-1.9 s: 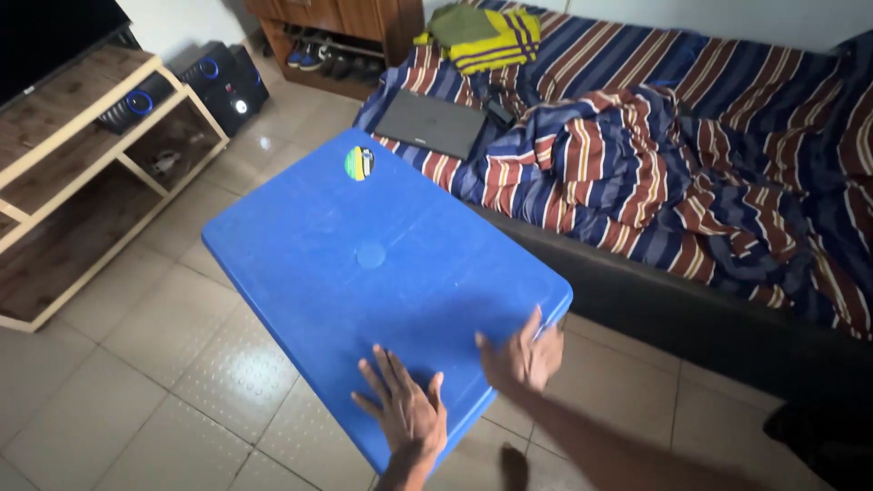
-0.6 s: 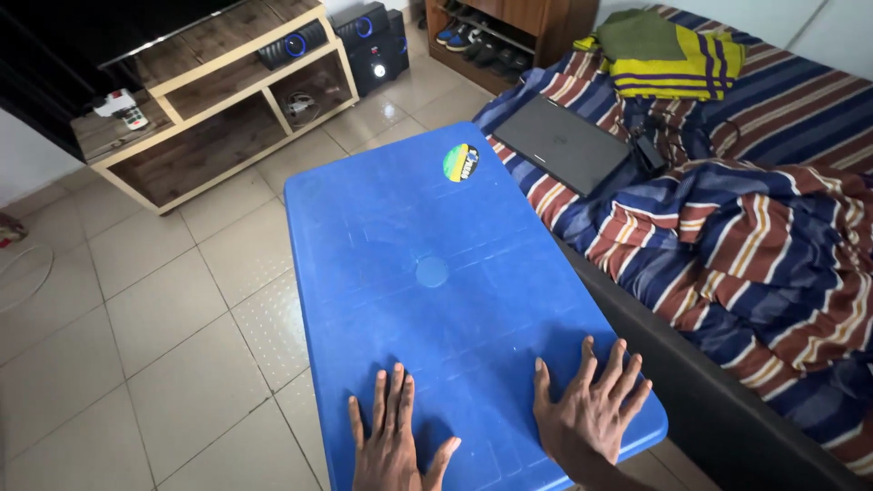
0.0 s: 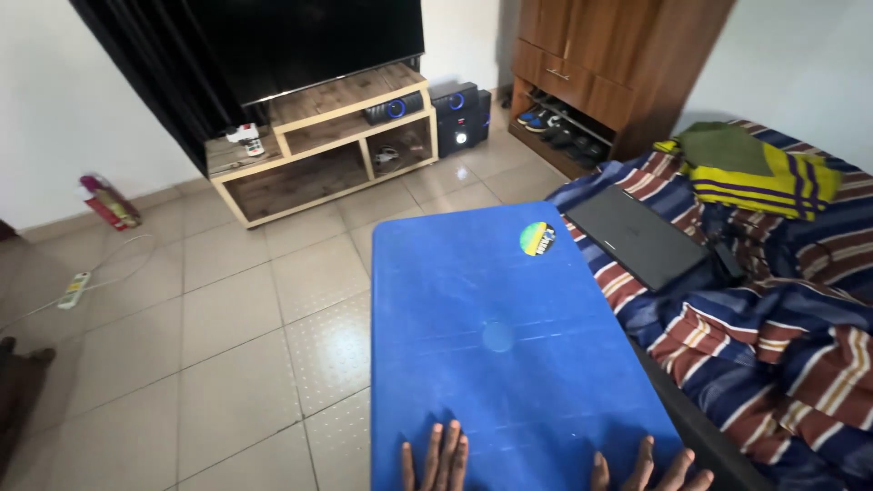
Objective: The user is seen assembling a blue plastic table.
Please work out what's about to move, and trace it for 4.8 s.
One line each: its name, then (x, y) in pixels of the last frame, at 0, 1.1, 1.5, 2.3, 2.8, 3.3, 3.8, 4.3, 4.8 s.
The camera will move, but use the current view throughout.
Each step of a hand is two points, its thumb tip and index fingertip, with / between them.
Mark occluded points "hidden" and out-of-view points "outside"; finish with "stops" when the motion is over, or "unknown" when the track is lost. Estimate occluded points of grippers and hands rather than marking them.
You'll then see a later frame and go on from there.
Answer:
blue plastic table: (496, 338) (496, 338) (496, 338) (448, 346) (398, 320) (272, 296) (180, 277) (97, 242) (85, 206)
left hand: (466, 461)/(457, 433) (427, 333)/(398, 258) (424, 331)/(399, 254) (331, 390)/(306, 423) (279, 376)/(300, 400) (172, 381)/(205, 407) (100, 382)/(127, 412) (162, 329)/(97, 320) (134, 275)/(92, 276)
right hand: (600, 446)/(653, 437) (508, 308)/(493, 241) (504, 308)/(491, 242) unknown

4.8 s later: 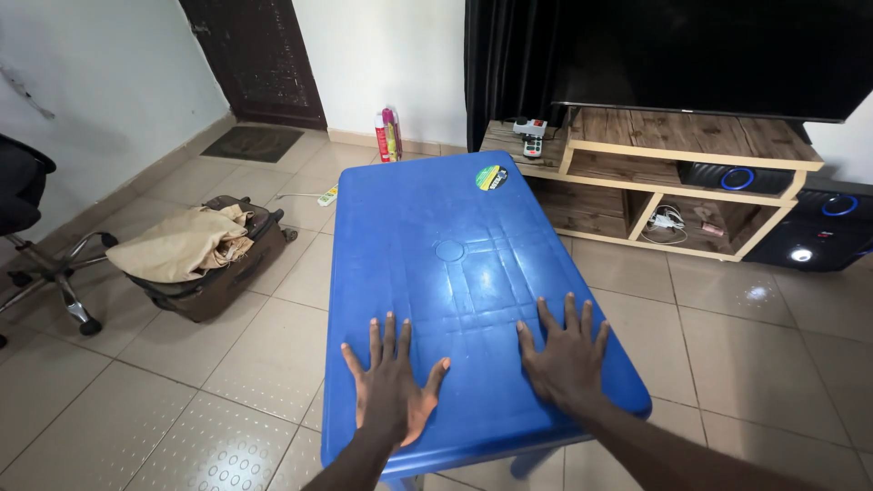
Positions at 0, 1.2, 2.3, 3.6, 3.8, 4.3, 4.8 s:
blue plastic table: (452, 255) (436, 157) (426, 122) (446, 147) (455, 154) stops
left hand: (446, 361)/(402, 323) (435, 201)/(402, 183) (436, 141)/(404, 130) (440, 153)/(408, 143) (406, 135)/(392, 144) (231, 77)/(233, 84) (220, 12)/(224, 21)
right hand: (520, 327)/(543, 298) (486, 186)/(505, 170) (474, 131)/(488, 119) (481, 149)/(495, 127) (468, 151)/(488, 149) (264, 72)/(291, 82) (262, 24)/(280, 38)

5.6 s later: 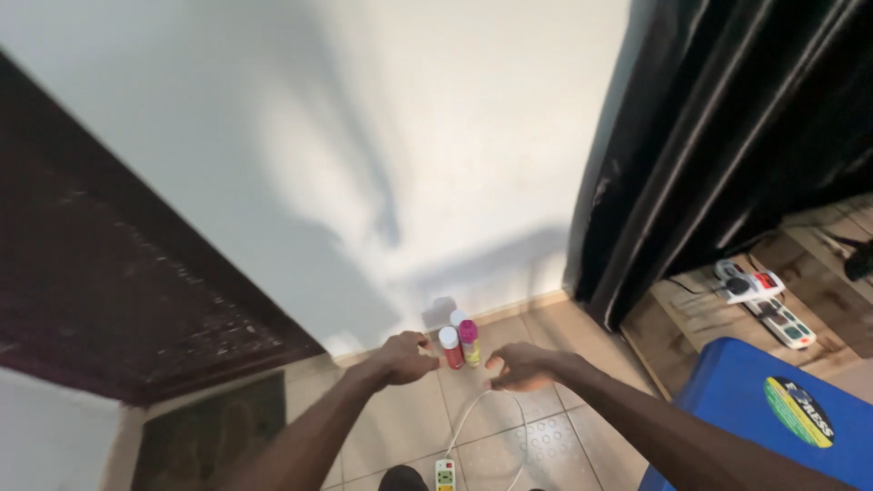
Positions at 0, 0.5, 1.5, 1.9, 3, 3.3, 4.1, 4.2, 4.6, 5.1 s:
red spray can with white cap: (452, 348) (452, 348) (442, 335) (442, 334) (332, 388) (288, 401) (273, 377) stops
yellow spray can with magenta cap: (469, 342) (469, 342) (457, 328) (453, 335) (359, 393) (310, 404) (272, 392) (276, 391) (289, 387) (289, 387)
left hand: (439, 366)/(423, 351) (414, 351)/(410, 341) (436, 347)/(440, 311) (446, 344)/(436, 324) (339, 391)/(326, 384) (296, 407)/(280, 398) (280, 386)/(272, 368) (281, 386)/(272, 365) (298, 363)/(275, 348) (429, 333)/(416, 311)
right hand: (486, 388)/(491, 366) (436, 351)/(450, 342) (439, 334)/(464, 309) (439, 335)/(456, 320) (349, 400)/(350, 378) (306, 412)/(300, 391) (272, 401)/(268, 370) (273, 400)/(275, 366) (362, 370)/(366, 341) (467, 302)/(463, 272)

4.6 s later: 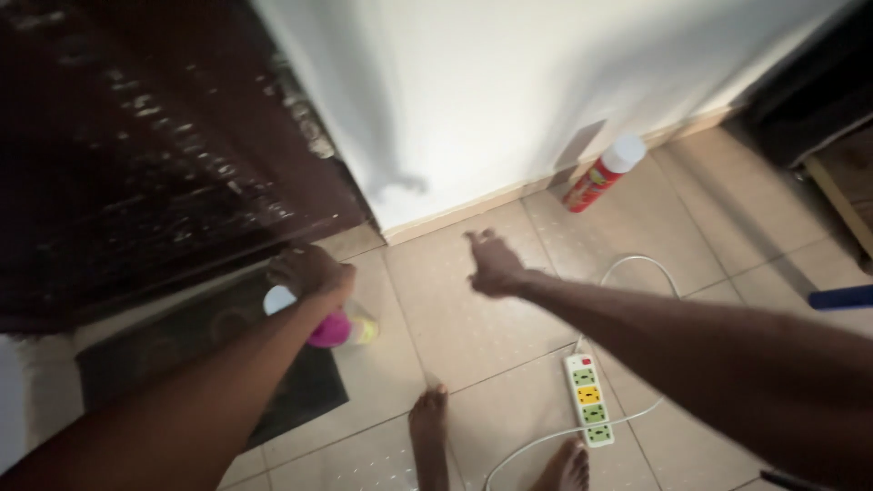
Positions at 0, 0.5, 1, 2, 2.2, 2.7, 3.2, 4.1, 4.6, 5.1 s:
red spray can with white cap: (603, 175) (603, 175) (603, 157) (543, 234) (492, 277) (364, 341) (336, 352) hidden hidden hidden
left hand: (352, 268)/(304, 245) (594, 212)/(561, 174) (612, 222)/(584, 191) (550, 271)/(519, 237) (512, 308)/(479, 264) (373, 362)/(353, 329) (346, 373)/(324, 340) (692, 434)/(682, 371) (846, 459)/(831, 353) outside
right hand: (473, 276)/(470, 227) (622, 161)/(614, 109) (621, 153)/(610, 124) (539, 253)/(548, 219) (494, 297)/(494, 261) (364, 362)/(363, 326) (333, 371)/(338, 336) (645, 369)/(642, 351) (833, 401)/(827, 388) outside

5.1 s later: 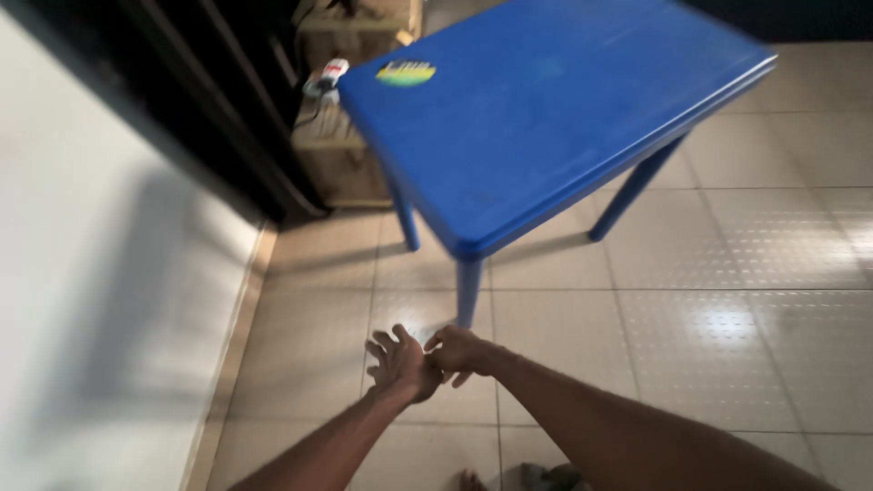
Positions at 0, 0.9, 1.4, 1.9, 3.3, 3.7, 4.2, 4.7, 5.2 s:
blue plastic table: (548, 82) (548, 82) (548, 82) (548, 82) (472, 149) (463, 182) (448, 223) (405, 241) (346, 247)
left hand: (449, 377)/(395, 331) outside outside outside/(699, 4) (549, 159)/(470, 192) (588, 216)/(517, 275) (597, 281)/(550, 367) (589, 187)/(566, 288) (496, 203)/(474, 297)
right hand: (432, 359)/(430, 352) outside outside outside (698, 52)/(642, 14) (702, 61)/(630, 32) (688, 95)/(612, 69) (632, 117)/(554, 100) (539, 127)/(472, 111)

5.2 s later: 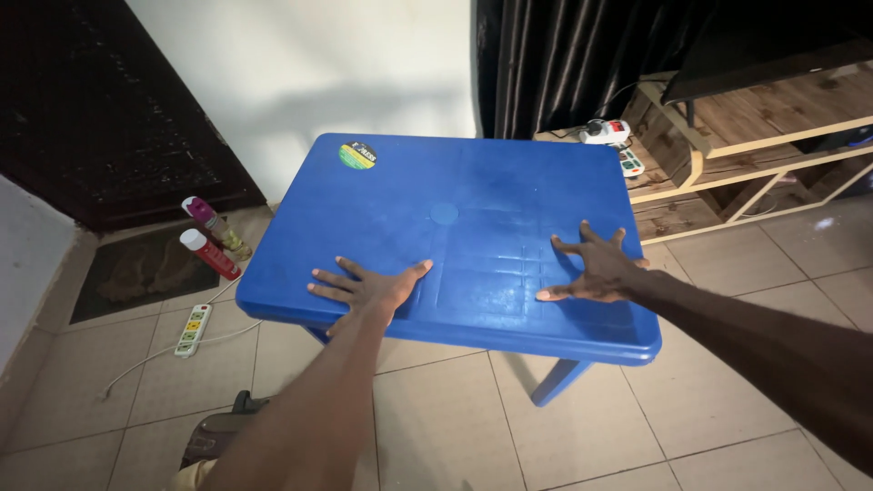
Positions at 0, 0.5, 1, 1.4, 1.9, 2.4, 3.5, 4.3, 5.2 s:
blue plastic table: (445, 218) (427, 185) (431, 176) (428, 169) (422, 145) (426, 138) (420, 124) (420, 113) (420, 101)
left hand: (416, 262)/(333, 259) (409, 223)/(328, 231) (418, 228)/(337, 224) (434, 242)/(350, 220) (432, 207)/(353, 192) (430, 202)/(355, 189) (425, 175)/(372, 156) (431, 161)/(385, 139) (421, 142)/(371, 129)
right hand: (545, 303)/(553, 243) (526, 253)/(531, 204) (531, 234)/(534, 191) (526, 226)/(530, 183) (508, 185)/(512, 169) (482, 184)/(498, 158) (482, 156)/(493, 135) (487, 137)/(493, 120) (481, 136)/(489, 112)

